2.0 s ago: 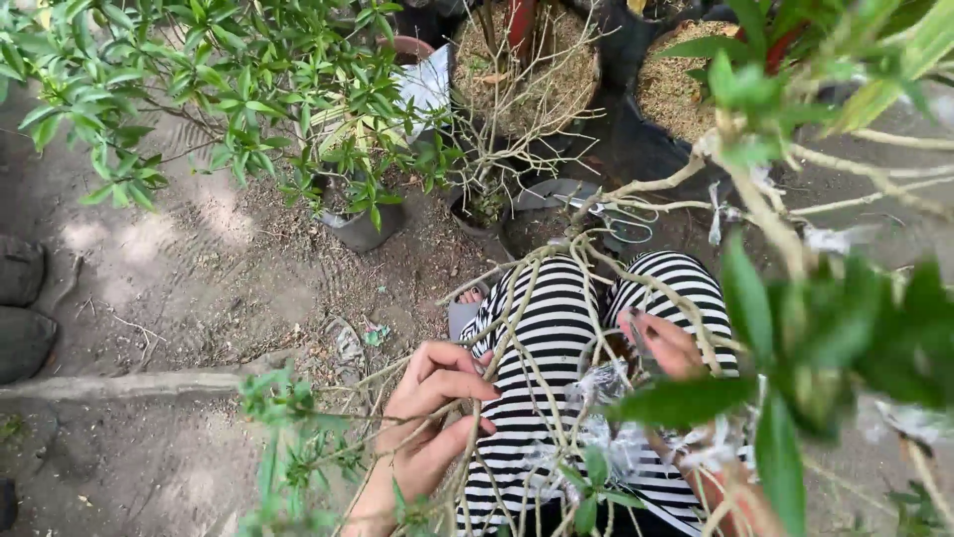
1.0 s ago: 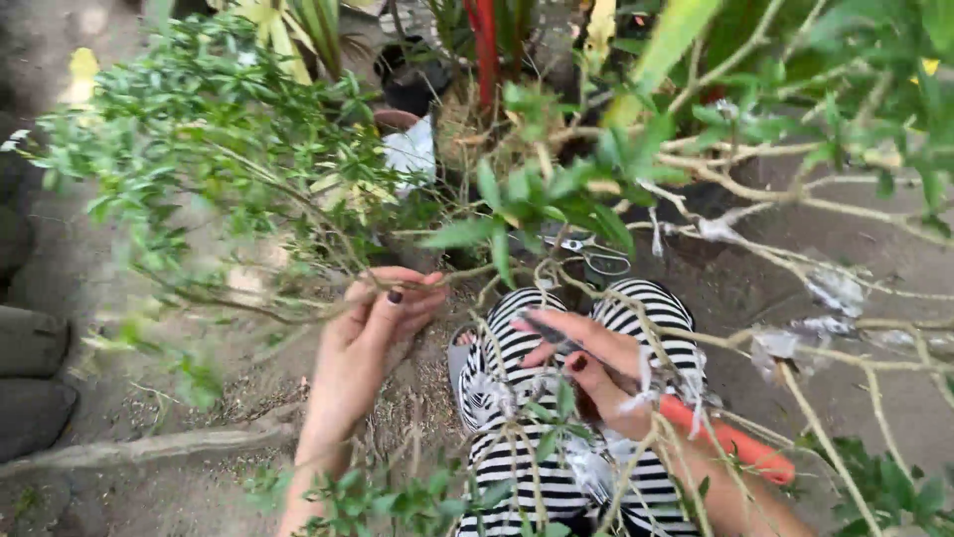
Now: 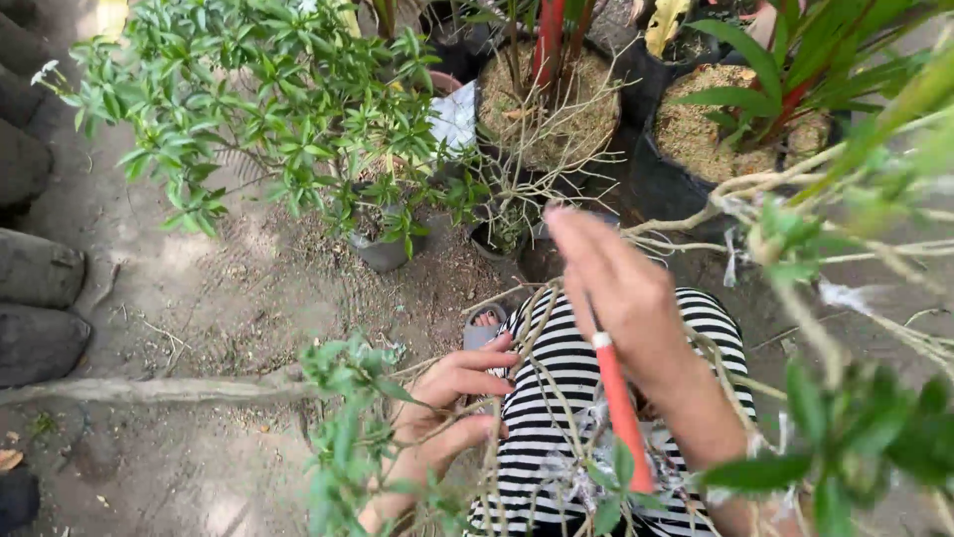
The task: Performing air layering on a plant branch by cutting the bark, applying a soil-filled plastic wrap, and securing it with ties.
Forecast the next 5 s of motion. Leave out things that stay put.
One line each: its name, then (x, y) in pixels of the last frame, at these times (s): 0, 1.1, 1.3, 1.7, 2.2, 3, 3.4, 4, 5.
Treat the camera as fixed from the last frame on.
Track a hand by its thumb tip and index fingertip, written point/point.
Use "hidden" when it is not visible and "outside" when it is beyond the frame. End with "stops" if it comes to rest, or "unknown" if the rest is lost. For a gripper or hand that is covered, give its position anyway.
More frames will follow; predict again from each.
knife with orange handle: (604, 346) (640, 409) (641, 410) (683, 359) (686, 337) (670, 363) (670, 366) (673, 394) (680, 428)
thin leafy plant branch: (470, 406) (448, 360) (445, 371) (458, 409) (482, 392) (458, 389) (478, 402) (480, 396) (489, 389)
left hand: (501, 424)/(509, 394) (419, 345)/(457, 326) (438, 346)/(478, 348) (478, 382)/(497, 365) (478, 387)/(505, 382) (474, 388)/(495, 367) (485, 425)/(497, 356) (487, 403)/(486, 378) (475, 399)/(491, 344)
right hand: (572, 263)/(559, 218) (545, 372)/(519, 322) (543, 380)/(518, 330) (577, 331)/(569, 300) (600, 282)/(588, 247) (553, 365)/(536, 329) (562, 378)/(547, 356) (557, 390)/(546, 370) (557, 395)/(547, 376)

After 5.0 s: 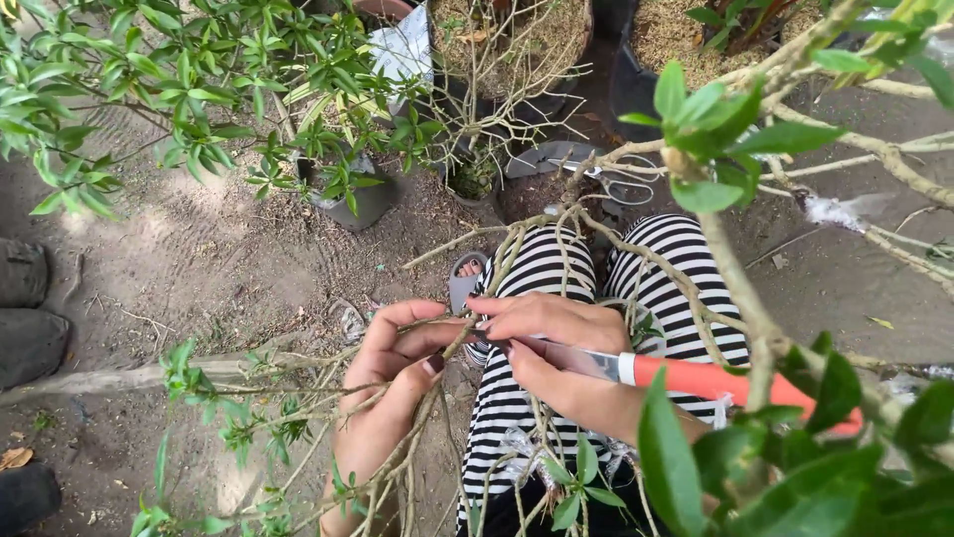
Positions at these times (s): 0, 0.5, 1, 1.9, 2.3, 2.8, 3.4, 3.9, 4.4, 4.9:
knife with orange handle: (648, 373) (662, 371) (685, 361) (681, 376) (673, 380) (684, 360) (688, 374) (670, 399) (676, 382) (673, 389)
thin leafy plant branch: (444, 358) (467, 347) (477, 346) (478, 344) (475, 343) (478, 346) (480, 359) stops
left hand: (431, 371)/(440, 309) (452, 365)/(456, 307) (467, 369)/(467, 305) (467, 361)/(468, 304) (464, 360)/(461, 310) (459, 366)/(464, 303) (471, 392)/(468, 337) (465, 384)/(460, 335) stops
right hand: (513, 356)/(497, 338) (527, 348)/(511, 327) (538, 345)/(536, 329) (532, 344)/(528, 335) (530, 347)/(525, 334) (535, 345)/(537, 330) (541, 360)/(536, 344) (528, 364)/(525, 352) stops

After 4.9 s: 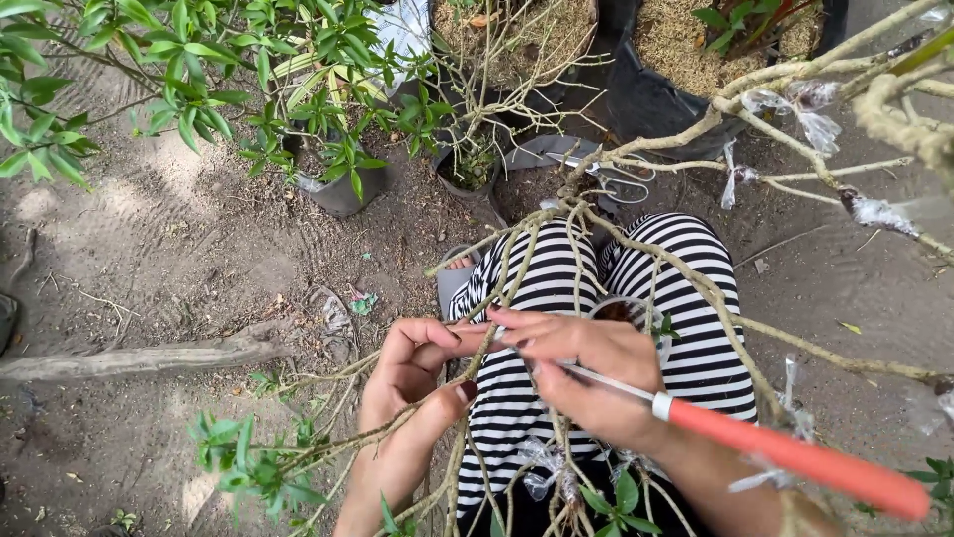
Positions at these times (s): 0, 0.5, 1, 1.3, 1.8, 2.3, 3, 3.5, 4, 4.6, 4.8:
knife with orange handle: (686, 415) (675, 433) (692, 392) (691, 385) (691, 386) (682, 399) (692, 402) (685, 410) (685, 403) (696, 346) (695, 353)
thin leafy plant branch: (473, 367) (474, 367) (479, 367) (476, 365) (479, 365) (475, 363) (471, 361) (470, 362) (472, 364) (497, 381) (498, 382)
left hand: (463, 398)/(457, 346) (465, 396)/(458, 344) (469, 398)/(462, 346) (464, 398)/(457, 342) (469, 398)/(459, 343) (466, 396)/(454, 345) (457, 389)/(449, 345) (458, 387)/(447, 350) (460, 393)/(449, 351) (497, 416)/(482, 360) (498, 419)/(483, 361)

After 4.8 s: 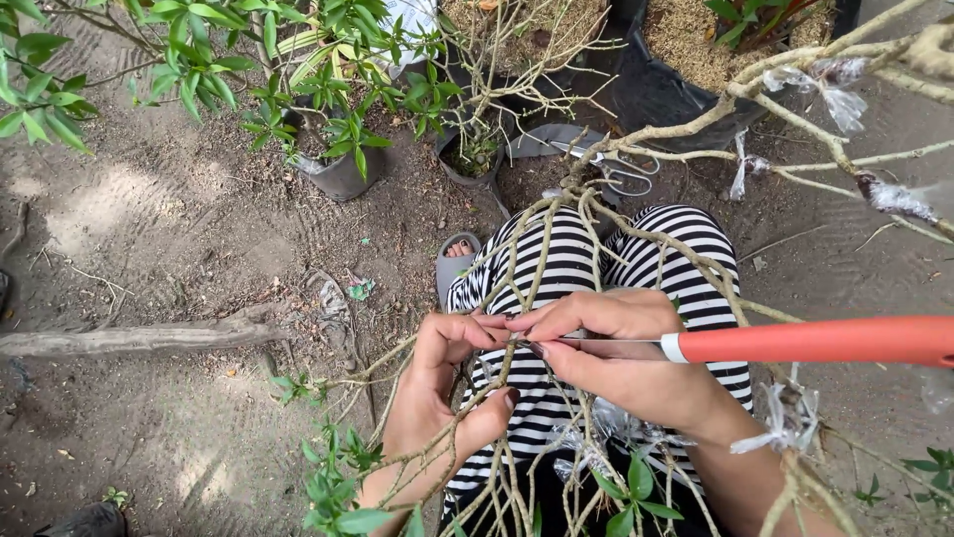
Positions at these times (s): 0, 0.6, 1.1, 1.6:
knife with orange handle: (708, 345) (714, 339) (709, 348) (704, 382)
left hand: (504, 407)/(490, 349) (502, 405)/(486, 348) (503, 403)/(488, 348) (484, 393)/(473, 346)

